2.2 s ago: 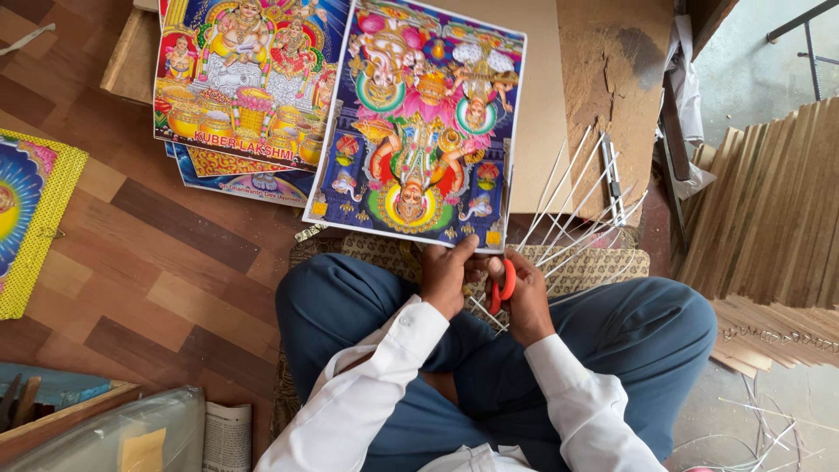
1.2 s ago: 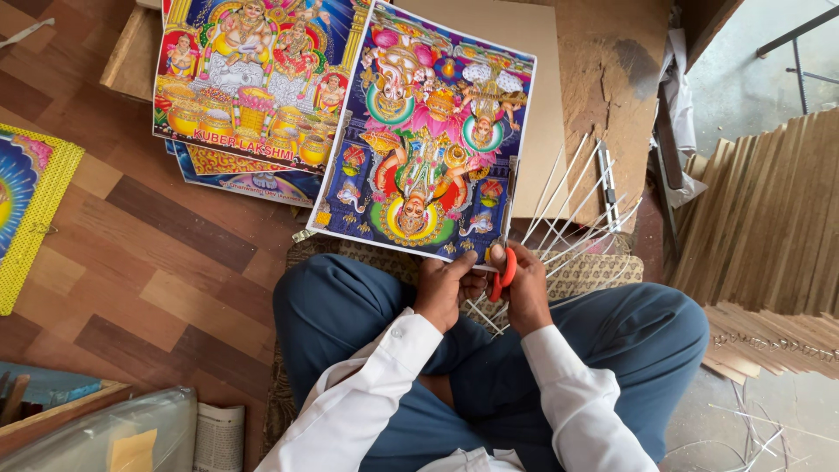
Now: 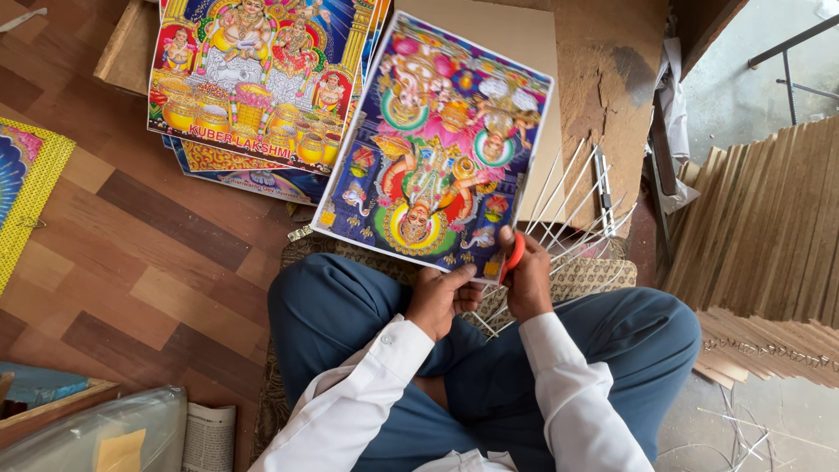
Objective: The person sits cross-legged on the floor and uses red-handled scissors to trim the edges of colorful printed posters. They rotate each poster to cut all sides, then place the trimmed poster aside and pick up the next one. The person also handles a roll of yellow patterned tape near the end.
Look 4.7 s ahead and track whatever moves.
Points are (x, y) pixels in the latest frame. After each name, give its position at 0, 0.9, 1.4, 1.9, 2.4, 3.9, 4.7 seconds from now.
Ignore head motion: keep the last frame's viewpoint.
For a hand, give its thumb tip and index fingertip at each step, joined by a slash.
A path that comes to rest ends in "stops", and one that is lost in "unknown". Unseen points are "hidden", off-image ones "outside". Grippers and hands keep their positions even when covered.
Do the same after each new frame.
blue poster of three deities: (437, 148) (437, 164) (437, 165) (439, 165) (439, 174) (429, 179) (363, 125)
red-handled scissors: (514, 236) (528, 213) (528, 210) (536, 199) (542, 190) (562, 187) (508, 273)
left hand: (470, 267)/(473, 269) (468, 284)/(471, 286) (468, 283)/(471, 287) (468, 286)/(471, 290) (467, 293)/(470, 296) (438, 292)/(434, 276) (293, 183)/(288, 183)
right hand: (508, 228)/(497, 232) (523, 205)/(512, 218) (520, 204)/(511, 212) (530, 189)/(522, 204) (536, 178)/(532, 198) (560, 172)/(551, 186) (495, 282)/(490, 274)

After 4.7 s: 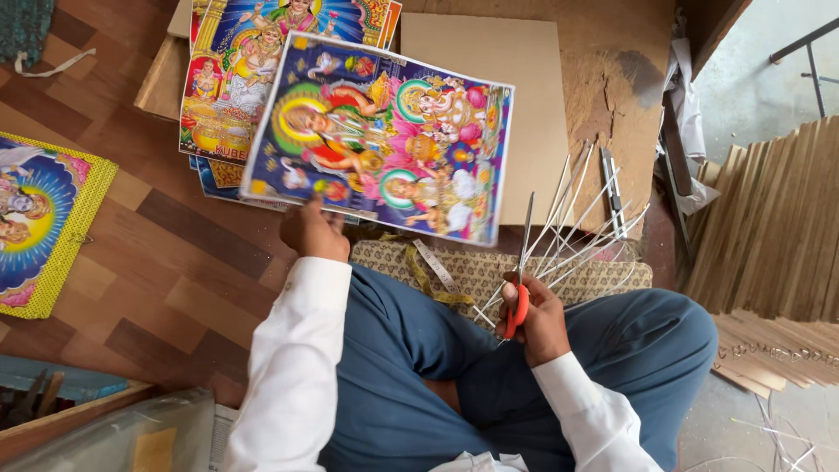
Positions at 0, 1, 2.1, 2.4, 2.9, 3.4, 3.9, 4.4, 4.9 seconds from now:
blue poster of three deities: (383, 138) (397, 145) (401, 145) (400, 144) (406, 146) (408, 147) (418, 151) stops
red-handled scissors: (520, 275) (507, 290) (506, 292) (506, 291) (511, 279) (512, 276) (518, 261) (520, 259) (526, 243)
left hand: (318, 192)/(314, 192) (489, 229)/(486, 225) (495, 233)/(489, 226) (495, 233)/(489, 228) (500, 239)/(495, 231) (500, 241)/(494, 229) (503, 253)/(496, 234) (504, 252)/(496, 238) (504, 261)/(497, 238)
right hand: (507, 283)/(504, 278) (503, 300)/(491, 295) (489, 300)/(490, 287) (488, 300)/(490, 289) (500, 275)/(496, 271) (500, 278)/(495, 274) (513, 252)/(506, 267) (515, 250)/(510, 266) (523, 231)/(516, 245)

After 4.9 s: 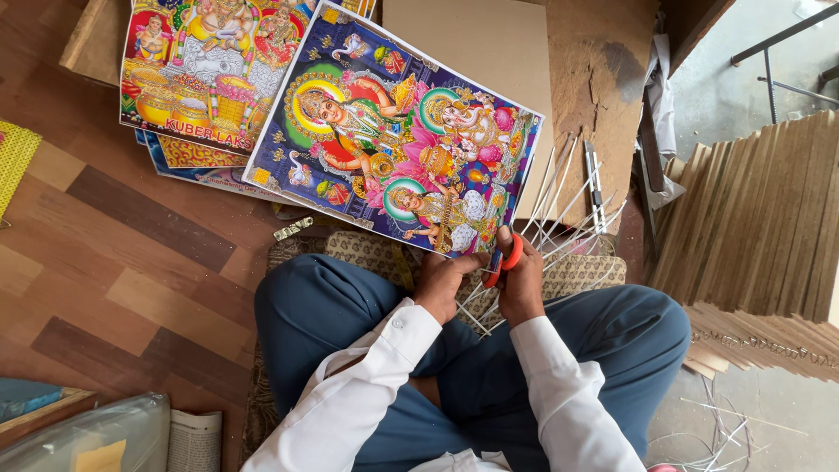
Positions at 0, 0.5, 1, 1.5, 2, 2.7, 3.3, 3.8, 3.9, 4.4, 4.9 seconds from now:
blue poster of three deities: (396, 139) (398, 145) (394, 149) (394, 159) (385, 154) (381, 113) (374, 107) (376, 114) (376, 114) (379, 112) (384, 113)
red-handled scissors: (507, 239) (516, 225) (514, 223) (517, 220) (517, 227) (500, 246) (478, 298) (471, 290) stops
left hand: (485, 257)/(477, 232) (481, 265)/(475, 234) (478, 268)/(469, 239) (473, 281)/(467, 262) (439, 260)/(417, 238) (289, 182)/(249, 160) (440, 220)/(440, 219) (448, 224)/(445, 219) stops
right hand: (506, 227)/(497, 241) (512, 216)/(501, 234) (509, 215)/(499, 227) (513, 210)/(505, 228) (518, 214)/(508, 227) (486, 252)/(480, 253) (476, 306)/(459, 305) (463, 297)/(451, 291) (463, 296)/(451, 290) (459, 299)/(451, 291) (456, 303)/(454, 290)

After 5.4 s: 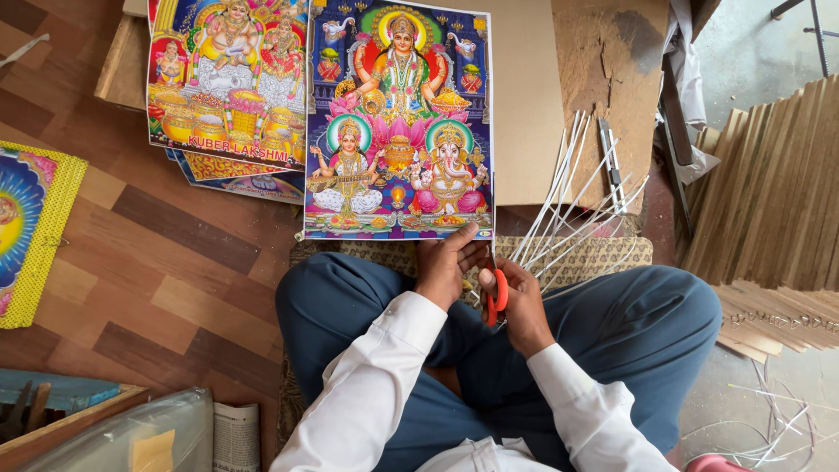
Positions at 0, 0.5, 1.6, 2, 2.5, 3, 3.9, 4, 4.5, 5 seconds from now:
blue poster of three deities: (400, 121) (405, 124) (425, 126) (427, 127) (431, 141) (434, 147) (434, 160) stops
red-handled scissors: (494, 270) (495, 269) (508, 238) (509, 235) (517, 218) (520, 216) (531, 195) (533, 190) (535, 184) (539, 176)
left hand: (471, 227)/(465, 221) (476, 232)/(470, 222) (481, 246)/(476, 229) (480, 244)/(477, 233) (481, 254)/(475, 243) (479, 264)/(471, 247) (478, 279)/(468, 260) stops
right hand: (482, 270)/(478, 266) (483, 270)/(479, 263) (500, 227)/(490, 231) (499, 228)/(490, 229) (508, 208)/(501, 225) (511, 208)/(505, 225) (525, 184)/(518, 203) (527, 181)/(518, 197) (529, 172)/(522, 193) (533, 164)/(530, 186)

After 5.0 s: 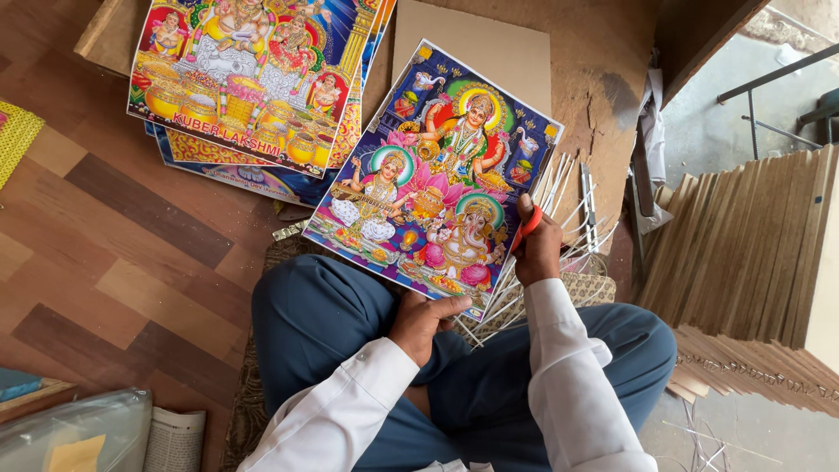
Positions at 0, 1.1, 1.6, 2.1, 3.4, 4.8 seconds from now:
blue poster of three deities: (435, 180) (442, 186) (442, 155) (463, 113) (484, 110) (482, 103)
red-handled scissors: (531, 207) (550, 190) (628, 205) (668, 235) (656, 225) (505, 179)
left hand: (464, 301)/(454, 281) (460, 305)/(453, 282) (412, 231)/(409, 222) (463, 197)/(467, 199) (488, 226)/(478, 180) (464, 143)/(462, 111)
right hand: (527, 196)/(521, 215) (546, 174)/(544, 198) (613, 198)/(607, 206) (669, 225)/(649, 231) (645, 221)/(631, 234) (510, 214)/(521, 189)

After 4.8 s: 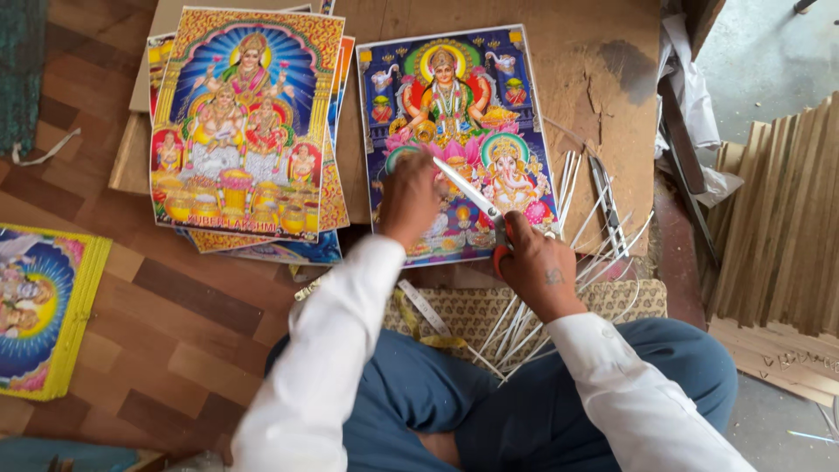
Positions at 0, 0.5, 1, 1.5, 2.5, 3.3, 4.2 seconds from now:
blue poster of three deities: (455, 142) (460, 149) (456, 138) (458, 134) (460, 185) (347, 223) (356, 224)
red-handled scissors: (490, 214) (494, 219) (494, 208) (495, 204) (605, 216) (537, 303) (487, 365)
left hand: (447, 185)/(436, 155) (451, 75)/(445, 42) (450, 70)/(443, 38) (454, 62)/(444, 32) (441, 270)/(434, 269) (442, 295)/(436, 303) (460, 297)/(457, 285)
right hand: (504, 248)/(510, 220) (509, 249)/(513, 221) (510, 243)/(512, 212) (510, 240)/(514, 208) (574, 224)/(590, 215) (528, 304)/(521, 294) (481, 380)/(474, 366)

